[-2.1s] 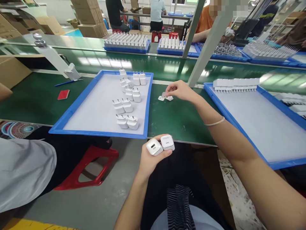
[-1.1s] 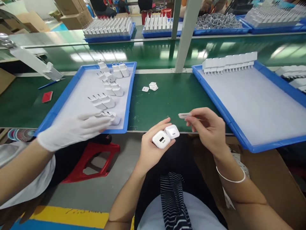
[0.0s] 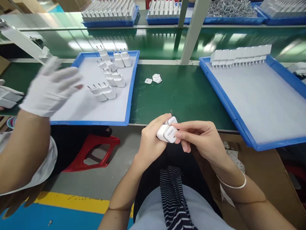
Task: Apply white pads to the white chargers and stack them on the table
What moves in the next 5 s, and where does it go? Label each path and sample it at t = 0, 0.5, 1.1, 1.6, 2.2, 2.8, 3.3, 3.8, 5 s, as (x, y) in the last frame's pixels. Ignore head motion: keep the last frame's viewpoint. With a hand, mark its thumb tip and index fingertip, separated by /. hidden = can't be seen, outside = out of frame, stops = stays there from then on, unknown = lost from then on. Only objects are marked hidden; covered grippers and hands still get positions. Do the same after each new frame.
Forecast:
pair of white chargers: (166, 131) (167, 131) (169, 131) (166, 132) (162, 129) (151, 128) (99, 114) (97, 107) (102, 113)
white square pad: (171, 134) (171, 135) (167, 134) (162, 136) (158, 132) (144, 132) hidden hidden hidden
left hand: (171, 132)/(173, 118) (170, 132)/(175, 118) (177, 133)/(177, 120) (176, 134)/(176, 121) (169, 129)/(169, 119) (164, 133)/(162, 116) (108, 114)/(109, 112) (136, 108)/(130, 107) (170, 105)/(167, 96)
right hand: (174, 135)/(172, 126) (174, 138)/(172, 120) (170, 136)/(171, 119) (169, 135)/(172, 114) (158, 139)/(170, 105) (182, 123)/(183, 117) (179, 122)/(176, 121) (183, 120)/(180, 120) (203, 66)/(226, 45)

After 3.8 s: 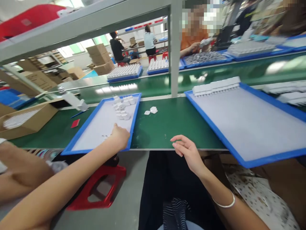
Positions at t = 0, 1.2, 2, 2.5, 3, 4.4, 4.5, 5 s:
pair of white chargers: hidden (190, 91) (146, 136) (148, 138) (149, 139) stops
left hand: (138, 135)/(133, 135) (162, 131)/(161, 123) (155, 139)/(149, 130) (156, 142)/(152, 133) (157, 142)/(153, 133) (158, 142)/(155, 133) (158, 142)/(155, 133) (158, 141)/(153, 131)
right hand: (173, 143)/(172, 142) (184, 101)/(195, 87) (159, 117)/(156, 117) (155, 113)/(157, 111) (156, 114)/(155, 111) (156, 113)/(158, 107) (155, 112)/(158, 108) (157, 110)/(157, 108)

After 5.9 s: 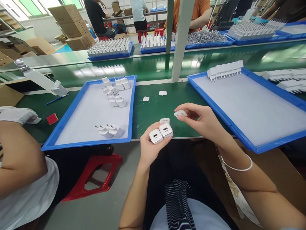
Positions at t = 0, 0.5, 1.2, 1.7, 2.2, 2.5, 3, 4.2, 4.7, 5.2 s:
pair of white chargers: (161, 133) (170, 134) (178, 136) (177, 137) (180, 138) (180, 138) (176, 136) (174, 136) (172, 138) (172, 138)
white square pad: (180, 114) (182, 122) (182, 132) (181, 132) (182, 133) (182, 133) (178, 132) (178, 133) hidden hidden
white square pad: (165, 121) (169, 121) (176, 121) (176, 121) (179, 122) (178, 123) (178, 123) (189, 121) (174, 137) (173, 138)
left hand: (172, 137)/(166, 125) (174, 135)/(172, 125) (176, 137)/(178, 126) (175, 137)/(178, 127) (177, 138)/(181, 128) (177, 138)/(181, 128) (181, 138)/(179, 128) (179, 139)/(178, 128) (178, 136)/(179, 128) (178, 136)/(179, 129)
right hand: (178, 117)/(175, 115) (183, 123)/(186, 124) (181, 136)/(184, 127) (181, 134)/(184, 129) (181, 134)/(185, 127) (181, 135)/(185, 125) (176, 136)/(181, 123) (191, 120)/(190, 120) (176, 135)/(173, 132) (175, 136)/(172, 134)

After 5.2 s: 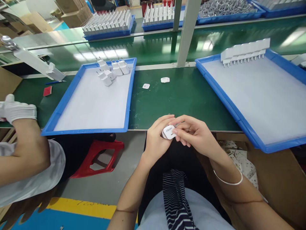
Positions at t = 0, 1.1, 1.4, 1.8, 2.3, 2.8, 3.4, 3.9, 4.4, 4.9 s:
pair of white chargers: (168, 132) (170, 129) (168, 129) (169, 131) (94, 112) (97, 111) (106, 116) stops
pair of white chargers: hidden hidden hidden hidden hidden (232, 50) (225, 55) (188, 120) (145, 115) (146, 118)
white square pad: (170, 132) (167, 130) (162, 131) (164, 133) hidden hidden hidden hidden hidden hidden
left hand: (176, 129)/(178, 122) (176, 130)/(177, 121) (177, 132)/(174, 120) (173, 132)/(174, 122) (116, 110)/(114, 119) (125, 110)/(122, 114) (162, 133)/(163, 120) (204, 133)/(185, 104) (157, 115)/(148, 104) (156, 119)/(151, 108)
right hand: (172, 130)/(170, 127) (171, 128)/(175, 120) (178, 125)/(182, 117) (162, 138)/(169, 118) (194, 131)/(192, 118) (225, 57)/(243, 46) (216, 56)/(229, 46) (183, 132)/(195, 113) (155, 129)/(148, 108) (160, 78)/(163, 78)

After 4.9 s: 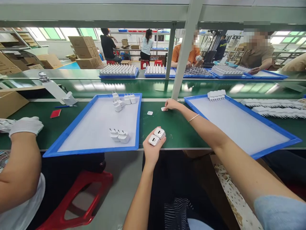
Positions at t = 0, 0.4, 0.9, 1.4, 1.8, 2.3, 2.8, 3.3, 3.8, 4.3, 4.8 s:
pair of white chargers: (157, 136) (156, 136) (170, 141) (180, 145) (183, 147) (184, 148) (185, 150) (177, 147) (173, 146) (178, 147) (182, 150)
small stack of white pads: (164, 109) (166, 110) (177, 128) (178, 131) (182, 133) (182, 133) (185, 136) (181, 136) (177, 136) (178, 136) hidden
white square pad: hidden hidden hidden (196, 134) (191, 142) (189, 143) (190, 144) (182, 144) (177, 143) hidden hidden
white square pad: hidden hidden hidden hidden hidden hidden hidden hidden (186, 133) (186, 142) (183, 148)
left hand: (166, 136)/(160, 128) (167, 138)/(160, 127) (181, 149)/(177, 133) (188, 147)/(186, 134) (189, 149)/(190, 136) (186, 149)/(189, 137) (187, 152)/(192, 138) (191, 156)/(187, 140) (186, 155)/(180, 139) (187, 152)/(188, 142) (190, 155)/(193, 153)
right hand: (162, 107)/(164, 108) (165, 112)/(167, 109) (179, 130)/(176, 128) (197, 135)/(193, 130) (193, 142)/(187, 137) (191, 144)/(186, 140) (191, 147)/(195, 136) (189, 139)/(191, 136) (188, 133)/(189, 135) (188, 140)/(183, 140) (185, 147)/(183, 150)

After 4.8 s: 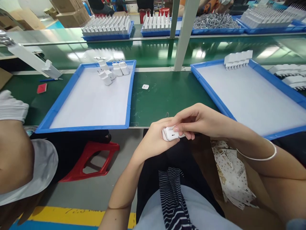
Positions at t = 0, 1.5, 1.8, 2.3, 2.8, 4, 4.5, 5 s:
pair of white chargers: (172, 133) (175, 136) (176, 137) (171, 134) (174, 135) (92, 104) (92, 100) (95, 104)
white square pad: (172, 132) (173, 137) (174, 137) (167, 136) (167, 137) hidden hidden hidden
left hand: (180, 138)/(184, 136) (184, 139)/(188, 139) (185, 139)/(188, 139) (185, 140)/(187, 124) (186, 141)/(188, 125) (118, 105)/(110, 111) (122, 94)/(112, 103) (160, 116)/(157, 109)
right hand: (173, 131)/(171, 134) (178, 134)/(181, 127) (180, 133)/(180, 125) (183, 137)/(178, 127) (181, 148)/(173, 141) (227, 62)/(242, 52) (223, 56)/(231, 53) (225, 58)/(230, 56)

